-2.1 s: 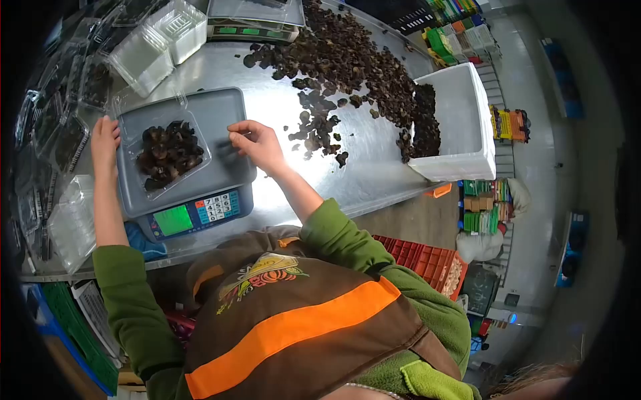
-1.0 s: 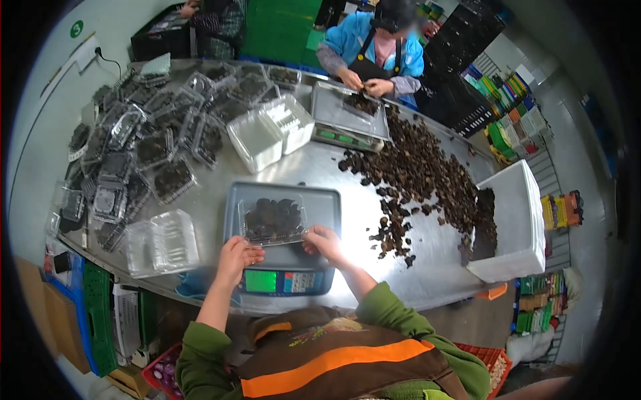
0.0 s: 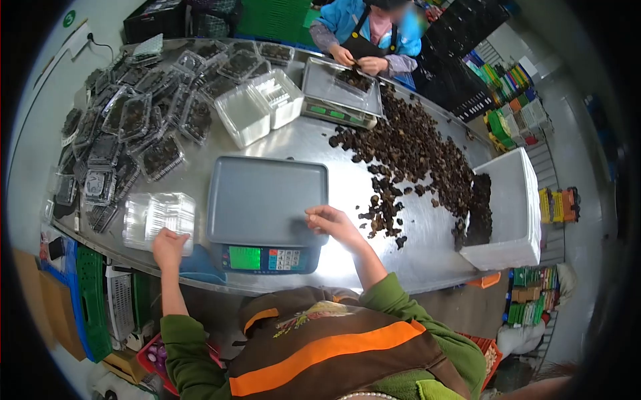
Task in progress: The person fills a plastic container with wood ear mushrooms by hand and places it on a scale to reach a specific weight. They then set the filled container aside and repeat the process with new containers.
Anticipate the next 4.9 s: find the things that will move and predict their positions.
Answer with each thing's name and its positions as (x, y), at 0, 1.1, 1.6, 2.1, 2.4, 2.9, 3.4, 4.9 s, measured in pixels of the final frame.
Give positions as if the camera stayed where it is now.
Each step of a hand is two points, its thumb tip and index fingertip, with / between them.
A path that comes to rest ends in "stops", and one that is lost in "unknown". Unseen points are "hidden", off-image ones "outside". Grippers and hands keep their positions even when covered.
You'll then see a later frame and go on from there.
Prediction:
clear plastic clamshell container: (160, 221) (127, 186) (276, 201) hidden hidden hidden hidden hidden
left hand: (185, 237)/(174, 241) (155, 208)/(148, 204) (303, 225)/(302, 205) (363, 241)/(364, 221) (367, 249)/(363, 224) (365, 250)/(362, 225) (364, 253)/(363, 229) (360, 256)/(361, 227)
right hand: (312, 216)/(308, 212) (345, 236)/(341, 230) (376, 246)/(374, 240) (447, 240)/(452, 240) (439, 199)/(439, 201) (436, 195)/(435, 197) (447, 298)/(442, 298) (445, 175)/(447, 172)

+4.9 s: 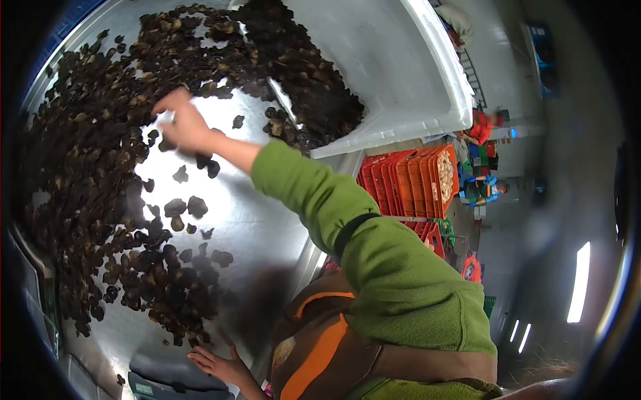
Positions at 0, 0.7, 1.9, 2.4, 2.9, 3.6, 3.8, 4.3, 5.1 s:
handful of wood ear mushrooms: hidden (179, 285) (183, 280) (193, 313) outside outside stops
left hand: (229, 351)/(194, 347) (228, 351)/(195, 348) (194, 316)/(153, 303) (203, 339)/(178, 327) unknown
right hand: (160, 122)/(158, 110) (191, 273)/(179, 274) (211, 285)/(163, 262) (215, 327)/(184, 310) outside outside outside (210, 367)/(200, 364) outside

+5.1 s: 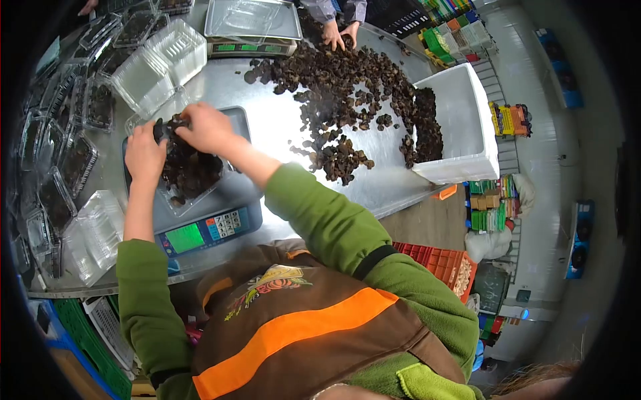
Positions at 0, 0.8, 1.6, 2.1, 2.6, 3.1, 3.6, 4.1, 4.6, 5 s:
clear plastic clamshell container: (183, 163) (183, 163) (183, 163) (183, 163) (183, 163) (183, 163) (183, 163) (183, 163) (183, 163) (196, 171)
left hand: (161, 140)/(152, 123) (214, 125)/(205, 103) (133, 153)/(125, 135) (136, 146)/(132, 140) (124, 157)/(122, 151) (161, 160)/(159, 156) (160, 174)/(156, 166) (135, 176)/(130, 167) (133, 152)/(139, 144) (171, 209)/(163, 194)
right hand: (181, 133)/(188, 117) (330, 119)/(341, 113) (210, 136)/(212, 124) (184, 140)/(182, 132) (190, 134)/(187, 130) (317, 225)/(318, 218) (262, 190)/(259, 179) (238, 165)/(240, 146) (244, 144)/(242, 140) (236, 182)/(233, 173)

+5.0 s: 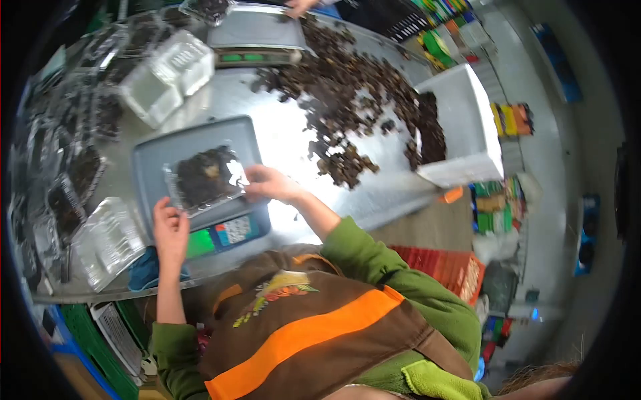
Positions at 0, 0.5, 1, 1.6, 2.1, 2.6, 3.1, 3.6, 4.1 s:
clear plastic clamshell container: (205, 178) (128, 133) hidden hidden hidden hidden hidden hidden hidden
clear plastic clamshell container: (106, 242) (106, 242) (105, 242) (46, 193) (181, 178) stops
handful of wood ear mushrooms: (204, 178) (125, 132) hidden hidden hidden hidden hidden hidden hidden
handful of wood ear mushrooms: hidden hidden hidden hidden (339, 163) (339, 163) (336, 159) (332, 127) (326, 131)
left hand: (182, 214)/(174, 200) (106, 179)/(109, 175) (132, 235)/(129, 243) (87, 227)/(83, 228) (236, 214)/(233, 193) (293, 193)/(284, 160) (336, 173)/(333, 144) (319, 144)/(312, 107) (328, 142)/(325, 115)
right hand: (246, 188)/(242, 179) (215, 183)/(211, 171) (235, 195)/(232, 189) (245, 199)/(243, 192) (304, 208)/(305, 197) (371, 189)/(387, 168) (342, 177)/(351, 150) (348, 140)/(356, 110) (331, 142)/(332, 122)

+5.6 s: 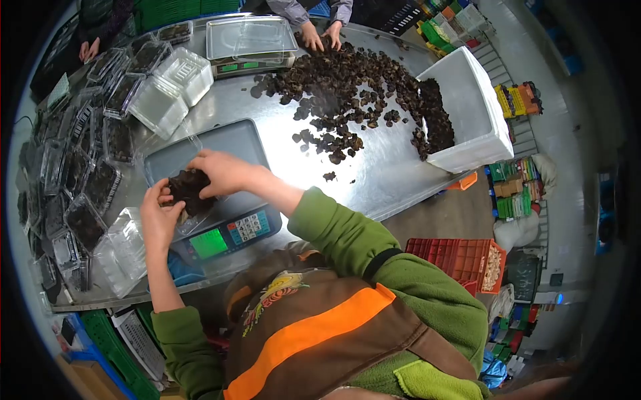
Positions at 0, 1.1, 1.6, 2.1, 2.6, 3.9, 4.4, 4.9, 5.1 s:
clear plastic clamshell container: (190, 188) (190, 188) (190, 192) (195, 196) (193, 193) (194, 188) (194, 200) stops
left hand: (179, 206)/(167, 181) (152, 192)/(144, 182) (150, 223)/(159, 224) (177, 235)/(178, 234) (170, 229)/(172, 231) (162, 228)/(171, 234) (167, 231)/(174, 235) (178, 235)/(180, 241) (179, 235)/(183, 240)
right hand: (206, 196)/(193, 167) (230, 169)/(229, 155) (204, 122)/(196, 139) (231, 195)/(229, 180) (233, 175)/(237, 177) (201, 124)/(198, 141) (227, 193)/(219, 173) (232, 202)/(235, 207) (231, 202)/(235, 207)

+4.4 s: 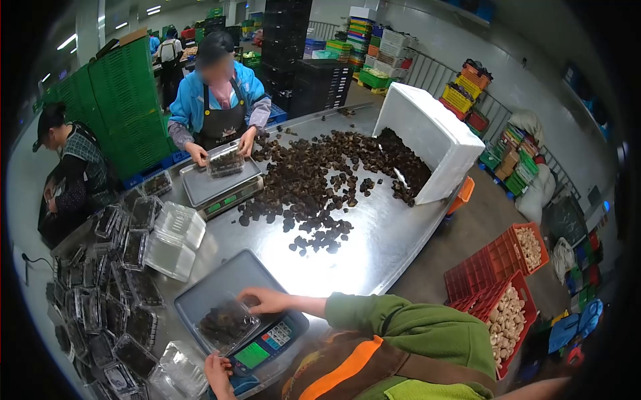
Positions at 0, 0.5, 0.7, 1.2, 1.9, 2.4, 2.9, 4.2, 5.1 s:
clear plastic clamshell container: (226, 324) (229, 325) (228, 322) (88, 290) hidden hidden hidden hidden hidden
clear plastic clamshell container: (182, 372) (182, 372) (182, 372) (182, 372) (178, 376) (215, 305) hidden hidden (279, 228)
handful of wood ear mushrooms: (224, 324) (227, 324) (226, 323) (87, 291) hidden hidden hidden hidden hidden
handful of wood ear mushrooms: hidden hidden hidden hidden hidden hidden hidden (345, 174) (315, 198)
left hand: (212, 352)/(219, 354) (222, 354)/(225, 358) (223, 353)/(228, 356) (118, 342)/(123, 337) (195, 369)/(193, 377) (241, 337)/(236, 340) unknown
right hand: (249, 313)/(238, 299) (257, 318)/(261, 320) (256, 318)/(261, 320) (198, 332)/(189, 324) (265, 329)/(261, 326) (291, 315)/(288, 312) unknown

